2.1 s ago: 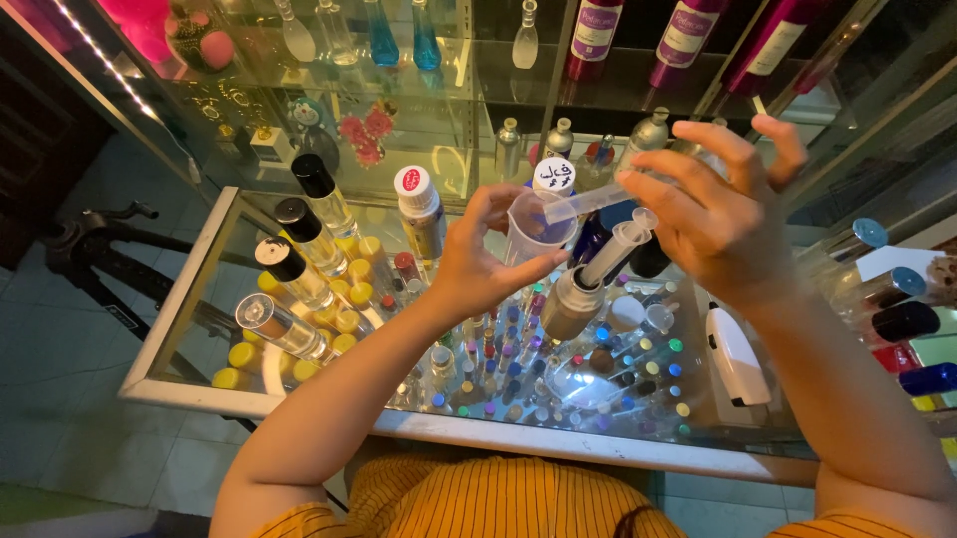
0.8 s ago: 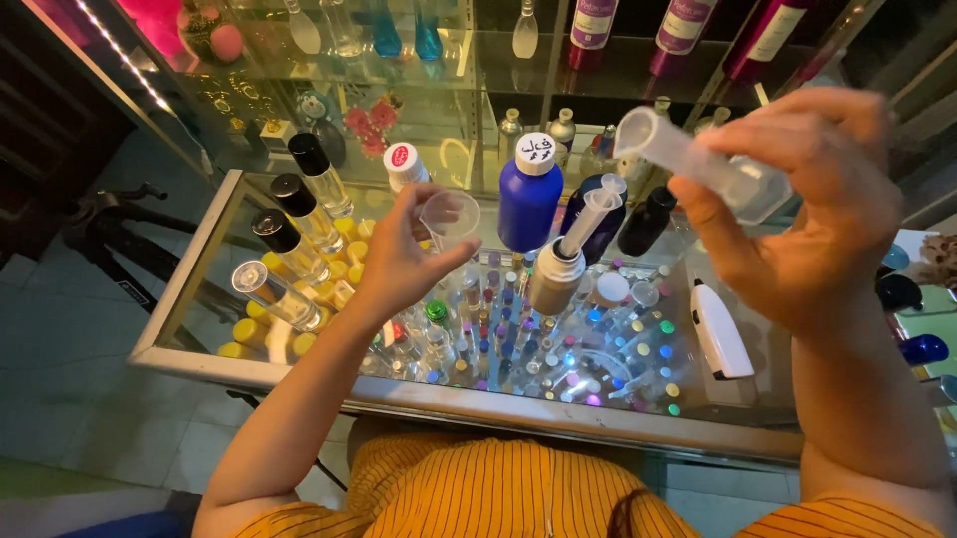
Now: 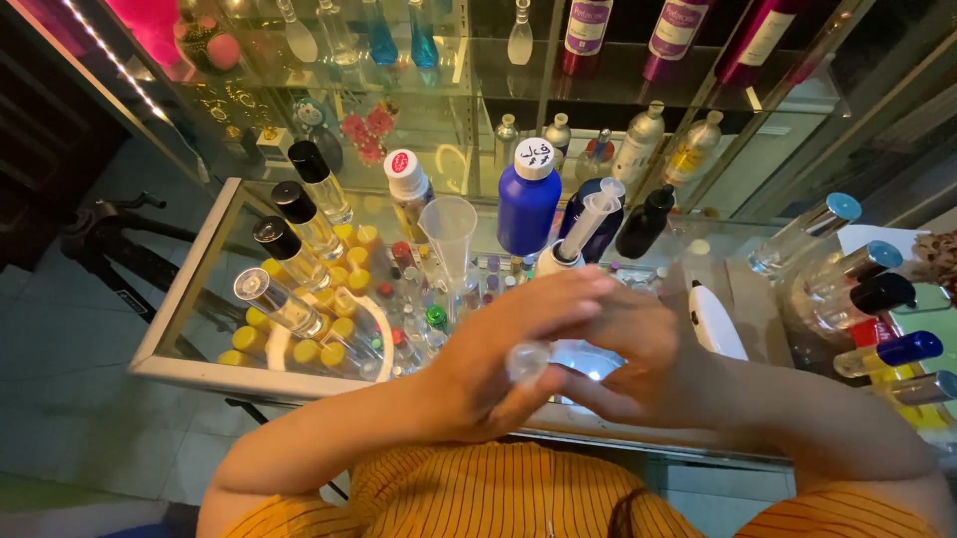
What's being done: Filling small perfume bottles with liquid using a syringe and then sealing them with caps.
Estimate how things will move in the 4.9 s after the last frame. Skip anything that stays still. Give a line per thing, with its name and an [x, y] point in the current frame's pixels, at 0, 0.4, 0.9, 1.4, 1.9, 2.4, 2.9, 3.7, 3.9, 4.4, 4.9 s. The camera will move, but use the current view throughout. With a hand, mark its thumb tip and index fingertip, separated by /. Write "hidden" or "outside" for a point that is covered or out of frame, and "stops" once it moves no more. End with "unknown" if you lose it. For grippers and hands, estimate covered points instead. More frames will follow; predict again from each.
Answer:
clear graduated cylinder: [531, 363] [483, 269] [519, 257] [529, 256] stops
plastic syringe with long needle: [586, 224] [586, 224] [588, 222] [592, 212] [606, 196] [628, 187] [661, 167] [797, 145] [789, 147] [771, 141] [760, 147]
left hand: [563, 370]/[591, 305] [509, 259]/[546, 268] [566, 265]/[535, 263] [574, 281]/[547, 259] [572, 279]/[548, 259] [572, 280]/[544, 264] [570, 277]/[542, 265] [539, 246]/[531, 265] [548, 251]/[531, 271] stops
right hand: [550, 378]/[535, 332] [625, 193]/[654, 105] [583, 187]/[557, 200] [612, 185]/[576, 184] [639, 169]/[592, 155] [678, 158]/[610, 193] [735, 127]/[650, 168] [936, 93]/[857, 135] [936, 100]/[845, 142] [925, 63]/[811, 146] [906, 68]/[802, 146]

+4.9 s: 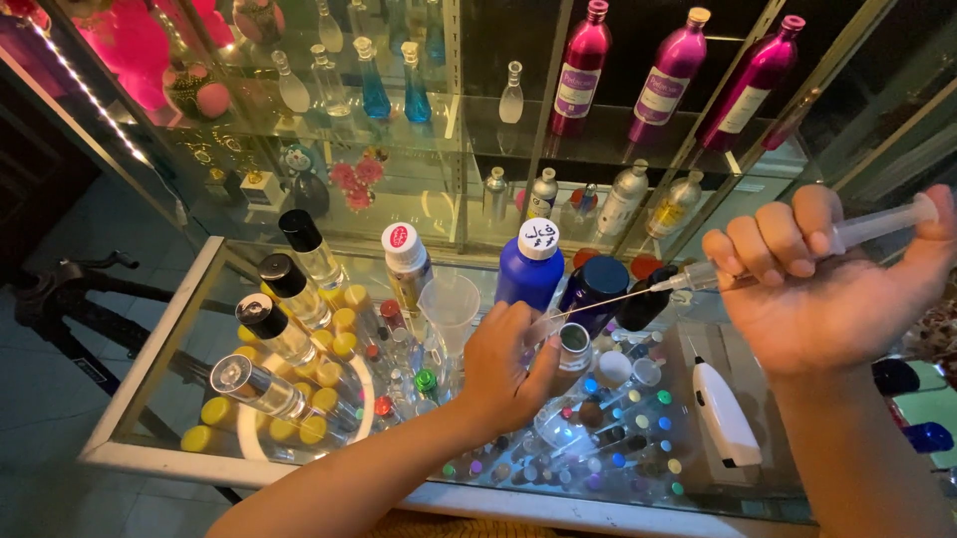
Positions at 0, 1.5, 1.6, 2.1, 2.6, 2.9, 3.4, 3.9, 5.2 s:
plastic syringe with long needle: [778, 257] [776, 257] [776, 258] [778, 261] [773, 262] [771, 263] [766, 262] [761, 262] [753, 263]
right hand: [934, 206]/[824, 263] [908, 210]/[812, 268] [906, 213]/[812, 268] [906, 213]/[814, 272] [895, 213]/[809, 273] [895, 214]/[807, 272] [880, 213]/[801, 270] [867, 216]/[798, 269] [844, 216]/[790, 268]

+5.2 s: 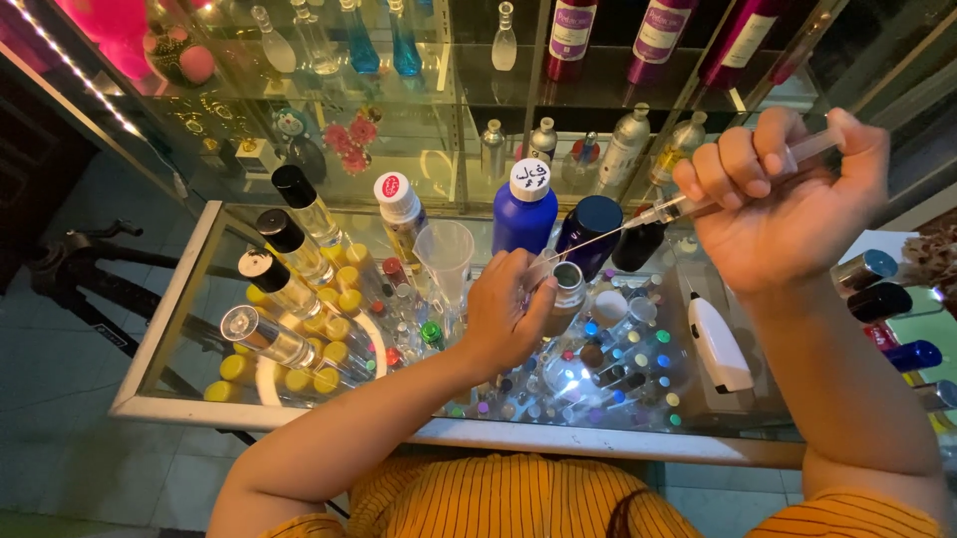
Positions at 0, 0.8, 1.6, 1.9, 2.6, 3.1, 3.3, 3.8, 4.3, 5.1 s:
clear plastic measuring cup: [446, 260] [446, 260] [446, 260] [446, 260] [446, 260] [446, 260] [446, 260] [446, 260] [494, 263] [514, 270]
clear graduated cylinder: [531, 281] [532, 278] [534, 274] [534, 277] [550, 352] [551, 401] [599, 361] [686, 244] [659, 231] [623, 234]
plastic syringe with long needle: [740, 179] [740, 180] [864, 211] [792, 421] [674, 380] [662, 370] stops
left hand: [550, 278]/[533, 291] [548, 277]/[530, 292] [549, 276]/[531, 291] [550, 281]/[531, 295] [568, 351]/[559, 351] [567, 411]/[590, 377] [559, 444]/[575, 317] [472, 293]/[444, 251] [510, 287]/[475, 231] [529, 301]/[501, 236]
right hand: [832, 122]/[779, 183] [830, 123]/[780, 181] outside/[942, 241] [783, 469]/[748, 445] [625, 413]/[622, 377] [564, 426]/[540, 394] [593, 382]/[581, 371] [670, 251]/[688, 221] [655, 242]/[683, 226] [621, 217]/[635, 225]

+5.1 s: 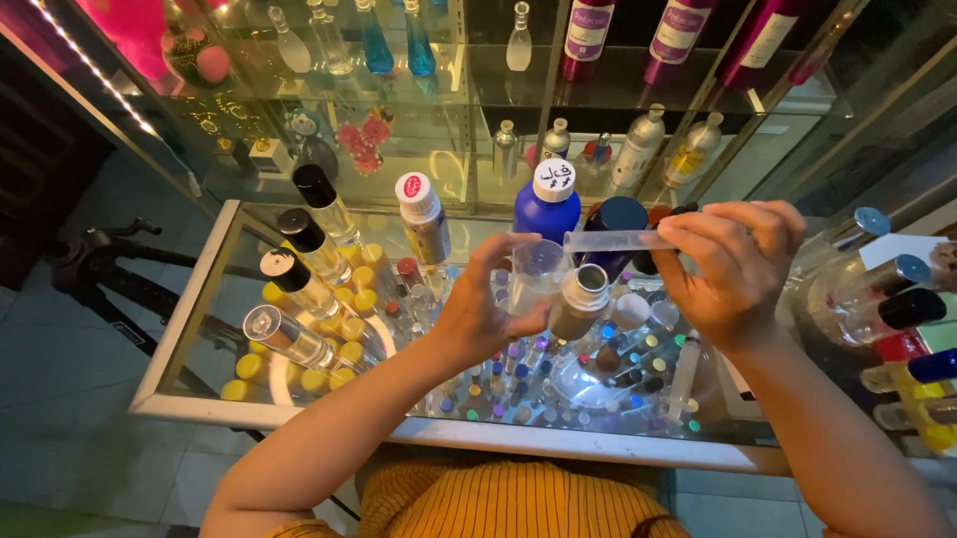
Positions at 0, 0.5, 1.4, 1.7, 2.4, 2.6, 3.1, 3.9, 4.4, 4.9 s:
clear graduated cylinder: [650, 241] [651, 242] [644, 245] [644, 244] [641, 244] [642, 243] [640, 244] [637, 245] [633, 248] [630, 250]

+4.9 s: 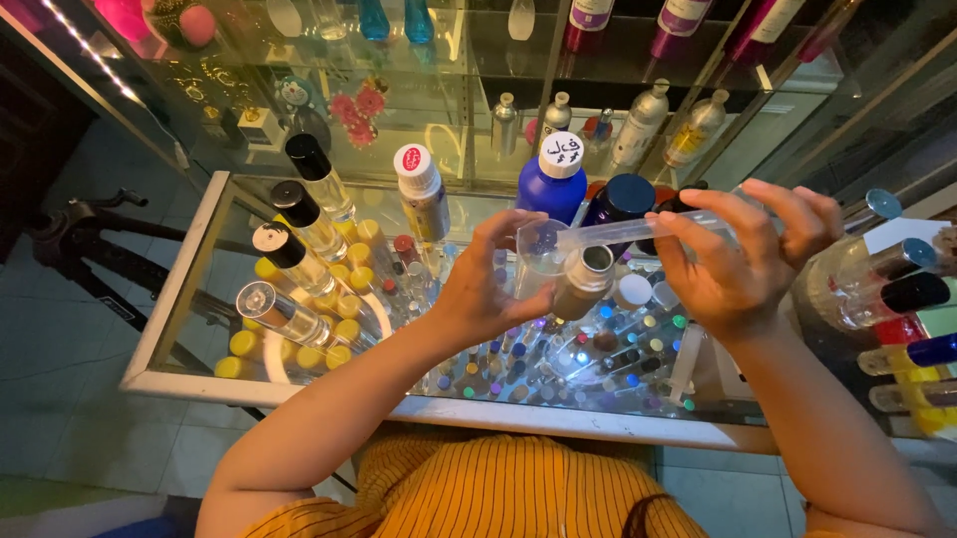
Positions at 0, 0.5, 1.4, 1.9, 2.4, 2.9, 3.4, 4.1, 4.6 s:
clear plastic measuring cup: [541, 256] [540, 255] [430, 251] [392, 260] stops
clear graduated cylinder: [646, 229] [646, 231] [522, 302] [464, 292] [457, 288] stops
translucent inner bottle plug: [665, 294] [665, 294] [665, 294] [665, 294] [651, 280] [634, 263] [613, 242] hidden hidden
left hand: [560, 292]/[525, 214] [558, 289]/[524, 215] [448, 274]/[378, 204] [420, 277]/[346, 226] [424, 312]/[338, 303] [607, 319]/[571, 240] [610, 314]/[590, 253] [607, 310]/[592, 257] [605, 307]/[589, 259]
right hand: [654, 213]/[669, 224] [664, 209]/[664, 226] [502, 334]/[509, 313] [460, 316]/[458, 299] [665, 287]/[666, 268] [613, 308]/[620, 303] [611, 262]/[605, 237] [593, 277]/[580, 255] [586, 275]/[573, 259]

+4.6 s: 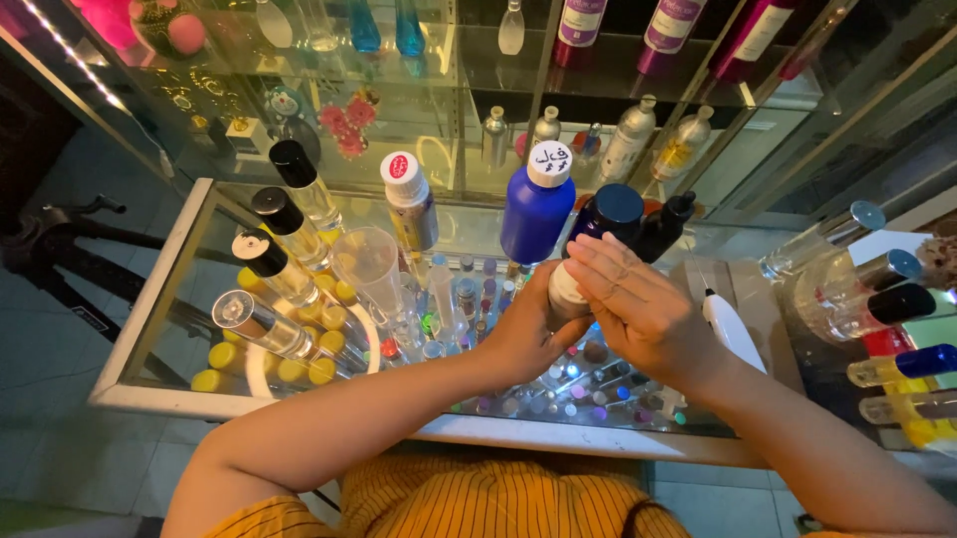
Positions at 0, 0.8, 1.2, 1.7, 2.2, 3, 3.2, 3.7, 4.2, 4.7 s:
white screw cap: hidden hidden hidden [628, 257] [588, 260] [584, 269] [582, 270] [580, 269] [576, 272] [573, 274]
right hand: [571, 286]/[558, 269] [576, 293]/[566, 268] [616, 324]/[611, 283] [632, 291]/[616, 234] [603, 286]/[565, 249] [568, 287]/[593, 268] [562, 289]/[634, 286] [568, 292]/[582, 270] [592, 304]/[550, 259] [588, 309]/[555, 264]

